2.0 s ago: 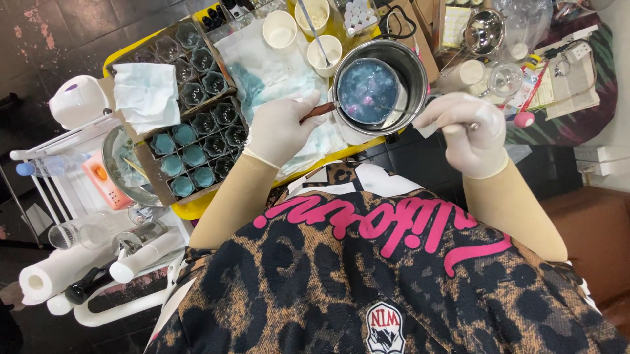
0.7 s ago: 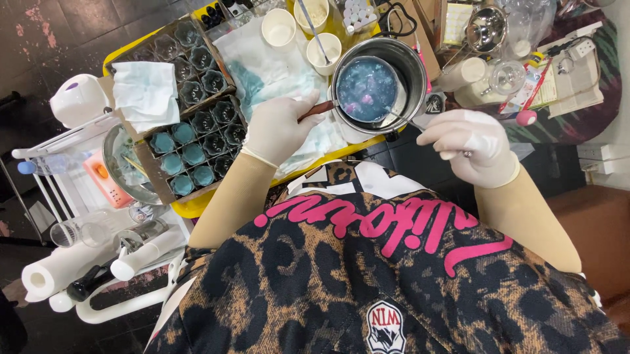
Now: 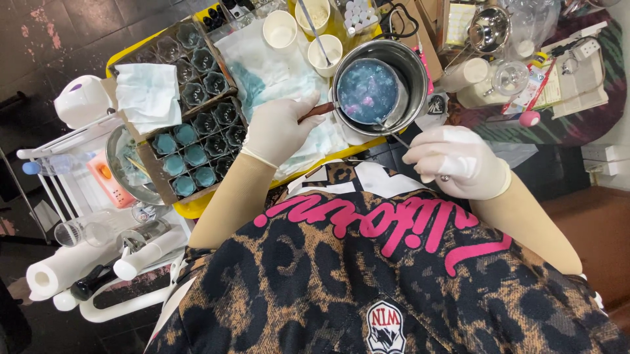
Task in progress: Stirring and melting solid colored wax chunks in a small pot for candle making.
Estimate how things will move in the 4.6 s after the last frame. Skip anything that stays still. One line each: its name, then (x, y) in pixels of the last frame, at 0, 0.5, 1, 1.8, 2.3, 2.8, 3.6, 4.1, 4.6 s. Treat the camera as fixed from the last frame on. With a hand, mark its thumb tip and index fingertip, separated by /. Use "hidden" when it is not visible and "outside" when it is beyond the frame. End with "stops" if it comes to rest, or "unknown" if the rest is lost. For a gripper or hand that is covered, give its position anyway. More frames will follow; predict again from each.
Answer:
long metal stirring spatula: (409, 148) (444, 102) (476, 89) (437, 117) (428, 113) (408, 112) (445, 98) (473, 85) (467, 77)
right hand: (424, 166)/(422, 168) (498, 87)/(487, 90) (537, 77)/(523, 80) (468, 108)/(466, 109) (443, 105)/(438, 109) (414, 106)/(413, 109) (486, 83)/(485, 84) (519, 61)/(519, 71) (519, 49)/(514, 56)

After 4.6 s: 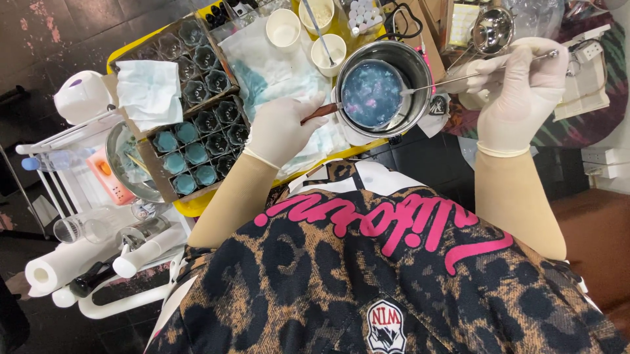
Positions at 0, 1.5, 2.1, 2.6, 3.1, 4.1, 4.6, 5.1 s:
long metal stirring spatula: (471, 76) (429, 116) (449, 110) (461, 87) (411, 91) (311, 68) (369, 47) (421, 48)
left hand: (324, 119)/(323, 99) (325, 121)/(323, 104) (325, 120)/(326, 102) (324, 120)/(325, 100) (323, 121)/(324, 103) (324, 125)/(315, 122) (326, 125)/(317, 121) (325, 125)/(324, 113)
right hand: (524, 47)/(518, 54) (448, 109)/(446, 113) (481, 101)/(485, 106) (508, 70)/(503, 76) (443, 73)/(440, 77) (284, 53)/(286, 50) (371, 6)/(369, 10) (454, 10)/(448, 18)

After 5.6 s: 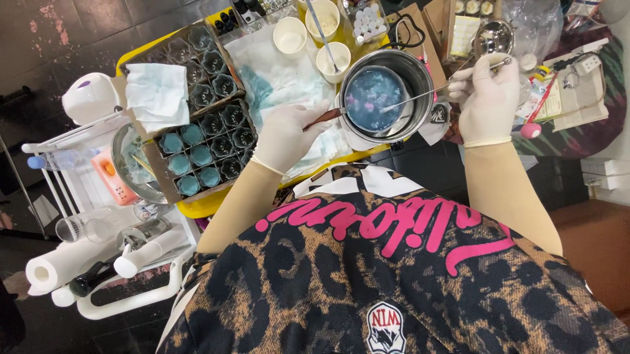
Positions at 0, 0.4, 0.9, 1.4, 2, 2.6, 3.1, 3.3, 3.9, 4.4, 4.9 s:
long metal stirring spatula: (440, 88) (464, 77) (453, 85) (483, 77) (473, 94) (373, 131) (354, 140) (366, 132) (429, 105) (413, 96) (409, 113)
right hand: (485, 57)/(485, 59) (509, 48)/(513, 53) (495, 54)/(500, 59) (542, 55)/(544, 53) (517, 80)/(529, 82) (367, 145)/(364, 144) (356, 196)/(347, 192) (370, 189)/(360, 182) (439, 104)/(454, 101) (416, 91)/(427, 92) (403, 117)/(412, 114)

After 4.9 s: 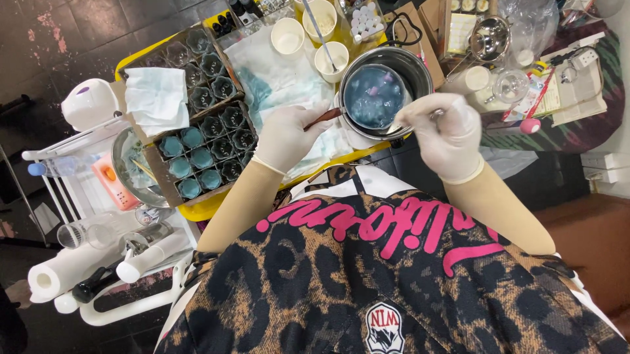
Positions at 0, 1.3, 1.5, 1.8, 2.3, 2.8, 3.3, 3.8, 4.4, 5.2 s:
long metal stirring spatula: (411, 111) (420, 118) (413, 114) (409, 114) (387, 115) (395, 91) (398, 119) (381, 101) (397, 109) (396, 100)
right hand: (405, 115)/(413, 111) (432, 111)/(440, 114) (423, 109)/(432, 105) (418, 110)/(423, 108) (384, 118)/(385, 119) (394, 88)/(395, 85) (399, 124)/(402, 123) (375, 103)/(376, 101) (395, 111)/(399, 109) (395, 96)/(400, 95)

